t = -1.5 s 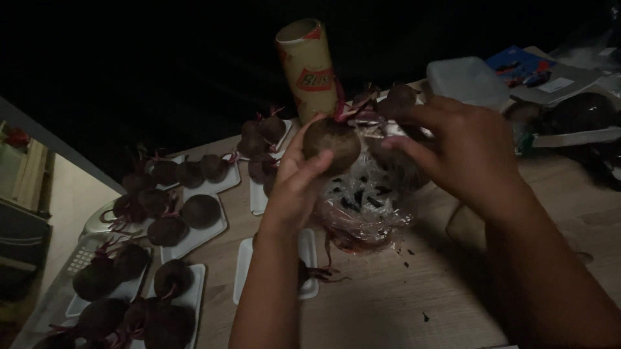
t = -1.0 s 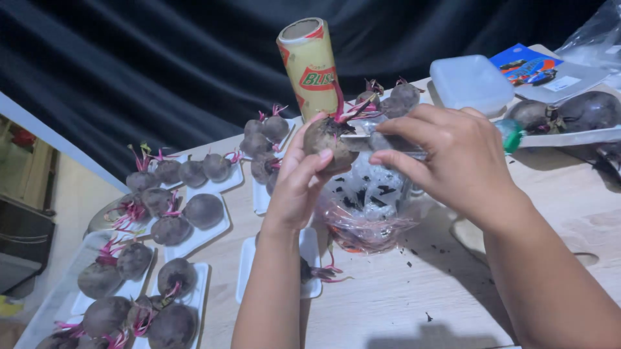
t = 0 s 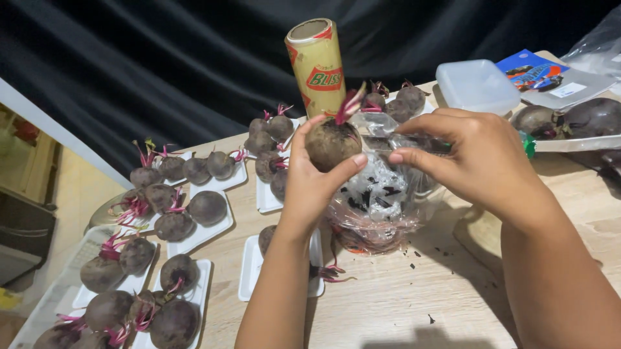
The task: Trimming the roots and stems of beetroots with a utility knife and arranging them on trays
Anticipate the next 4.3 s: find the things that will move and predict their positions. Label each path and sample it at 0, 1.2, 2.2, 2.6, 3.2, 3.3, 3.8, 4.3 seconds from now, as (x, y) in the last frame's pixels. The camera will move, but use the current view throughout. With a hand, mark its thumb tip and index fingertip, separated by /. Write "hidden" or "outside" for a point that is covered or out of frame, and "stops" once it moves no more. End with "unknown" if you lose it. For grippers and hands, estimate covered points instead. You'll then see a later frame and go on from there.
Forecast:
beetroot with trimmed pink stems: (333, 145) (345, 150) (352, 156) (351, 155) (354, 157) (352, 156) (323, 139) (329, 139)
green utility knife: (441, 144) (409, 164) (397, 143) (394, 139) (404, 135) (404, 135) (430, 150) (398, 163)
left hand: (362, 158)/(325, 116) (355, 155)/(351, 132) (355, 154)/(361, 142) (359, 154)/(365, 144) (359, 154)/(366, 144) (357, 155)/(360, 141) (320, 139)/(314, 116) (360, 159)/(314, 113)
right hand: (392, 158)/(399, 134) (397, 128)/(371, 99) (383, 141)/(368, 113) (376, 142)/(365, 117) (381, 137)/(373, 114) (381, 137)/(374, 114) (404, 150)/(404, 121) (374, 171)/(359, 132)

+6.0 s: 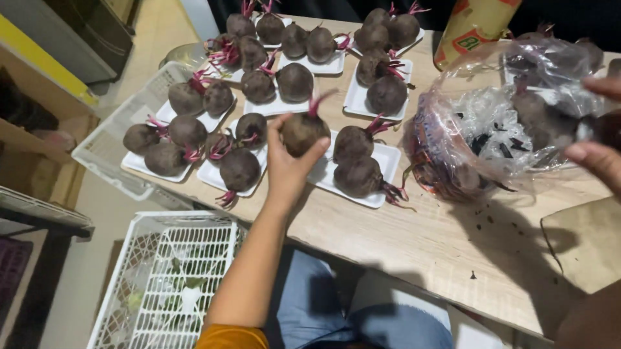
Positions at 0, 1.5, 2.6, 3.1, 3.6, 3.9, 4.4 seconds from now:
beetroot with trimmed pink stems: (305, 134) (318, 122) (328, 114) (333, 112) stops
green utility knife: hidden (543, 264) (547, 260) (553, 261) (549, 254) (289, 231) (188, 310)
white foam tray: (357, 169) (342, 161) (330, 156) (328, 165) stops
beetroot with long trailing stem: (357, 177) (319, 159) (301, 140) stops
beetroot with short pink stems: (353, 144) (354, 141) (337, 144) stops
beige cloth: (587, 242) (587, 242) outside outside outside (401, 215) (537, 215)
left hand: (328, 142)/(294, 114) (320, 188)/(313, 190) (326, 181)/(318, 189) (568, 289)/(588, 295) (531, 264)/(581, 265) (334, 270)/(316, 269) (222, 342)/(187, 308)

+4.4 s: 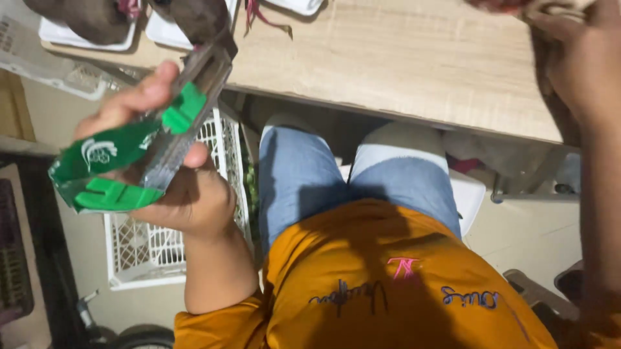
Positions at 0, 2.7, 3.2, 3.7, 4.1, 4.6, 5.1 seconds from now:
green utility knife: (150, 141) (506, 81) (506, 81) (523, 73) (557, 119) (490, 134) (478, 119)
beige cloth: (558, 12) outside stops
white foam tray: hidden outside (415, 73) (419, 77) (424, 72) (426, 78) (420, 77)
round beetroot with dark stems: hidden outside (381, 42) (379, 45) (386, 66) (399, 79) (393, 77)
dark beetroot with leafy stems: hidden outside (465, 22) (468, 40) (472, 15) (476, 23) (465, 22)
piece of clear cling film: hidden outside (411, 51) (413, 58) (415, 50) (419, 59) (414, 59)
left hand: (196, 149)/(127, 103) (388, 65)/(389, 22) (403, 113)/(392, 31) (397, 64)/outside (410, 72)/(371, 37) (408, 110)/(398, 48) (405, 110)/(391, 48)
right hand: (551, 33)/(528, 10) outside (432, 104)/(434, 83) (519, 92)/(530, 63) (546, 140)/(556, 108) (487, 148)/(482, 127) (474, 141)/(477, 116)

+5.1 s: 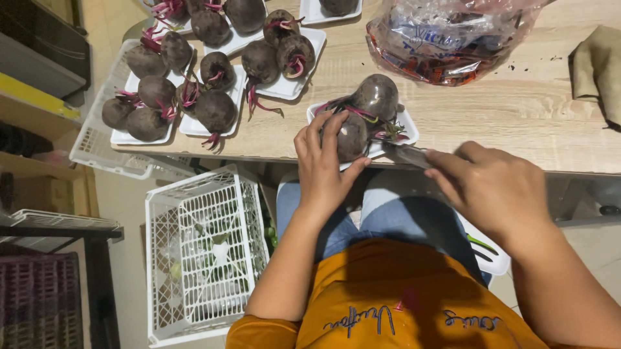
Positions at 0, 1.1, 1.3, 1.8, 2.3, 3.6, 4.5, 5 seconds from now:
green utility knife: (422, 158) (526, 127) stops
white foam tray: (365, 134) (374, 124) (374, 140) (363, 141) (373, 139) (373, 139) (365, 138) (367, 138)
dark beetroot with leafy stems: (376, 97) (379, 90) (386, 95) (380, 98) (403, 118) (403, 118) (385, 104) (392, 104)
piece of clear cling film: (365, 120) (372, 107) (365, 117) (350, 112) (355, 88) (420, 97) (319, 158) (321, 175)
left hand: (369, 158)/(345, 116) (355, 117)/(355, 111) (331, 88)/(333, 83) (325, 74)/(326, 68) (345, 68)/(345, 55) (310, 126)/(311, 119) (310, 161)/(324, 155) (330, 179)/(321, 178)
right hand: (431, 175)/(432, 155) (393, 155)/(387, 136) (393, 154)/(394, 146) (366, 108)/(367, 80) (367, 69)/(364, 68) (464, 78)/(464, 70) (358, 168)/(333, 139) (358, 165)/(340, 133)

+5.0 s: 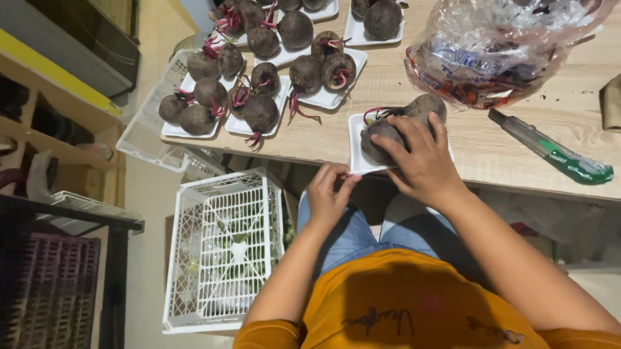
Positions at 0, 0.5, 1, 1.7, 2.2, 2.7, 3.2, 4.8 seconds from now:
white foam tray: (398, 143) (399, 143) (395, 136) (382, 129) (379, 133) (380, 138) (380, 133) (392, 127)
round beetroot with dark stems: (380, 142) (375, 143) (374, 132) (359, 118) (355, 116) (355, 122) (358, 125) (375, 115)
dark beetroot with leafy stems: (426, 111) (425, 115) (422, 109) (409, 109) (403, 110) (404, 115) (407, 118) (418, 113)
piece of clear cling film: (351, 174) (362, 190) (365, 168) (436, 160) (480, 129) (420, 149) (392, 156) hidden
left hand: (360, 178)/(351, 176) (358, 197)/(372, 203) (352, 155)/(352, 144) (336, 138)/(344, 129) (330, 141)/(340, 129) (345, 151)/(332, 143) (375, 165)/(374, 160) (410, 176)/(402, 156)
right hand: (387, 168)/(375, 136) (375, 169)/(366, 161) (382, 163)/(378, 168) (452, 154)/(453, 157) (568, 124)/(562, 119) (418, 165)/(400, 160) (408, 166)/(403, 159) unknown

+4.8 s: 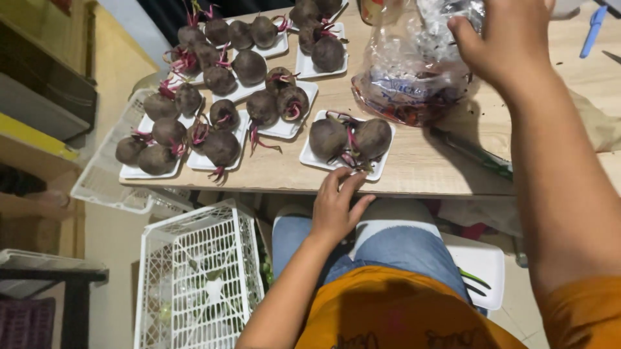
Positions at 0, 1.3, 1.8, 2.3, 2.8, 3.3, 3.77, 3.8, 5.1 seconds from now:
green utility knife: (477, 155) (497, 90) (565, 27) (491, 16) outside outside outside outside outside
round beetroot with dark stems: (328, 139) (328, 139) (328, 139) (328, 139) (326, 130) (299, 117) outside outside outside
clear plastic bag of scraps: (417, 68) (439, 42) (418, 53) (403, 56) (411, 48) stops
left hand: (371, 191)/(360, 173) (410, 67)/(414, 39) (418, 20)/(432, 12) (402, 61)/(405, 13) (323, 160)/(326, 108) (302, 149)/(301, 94) outside outside outside

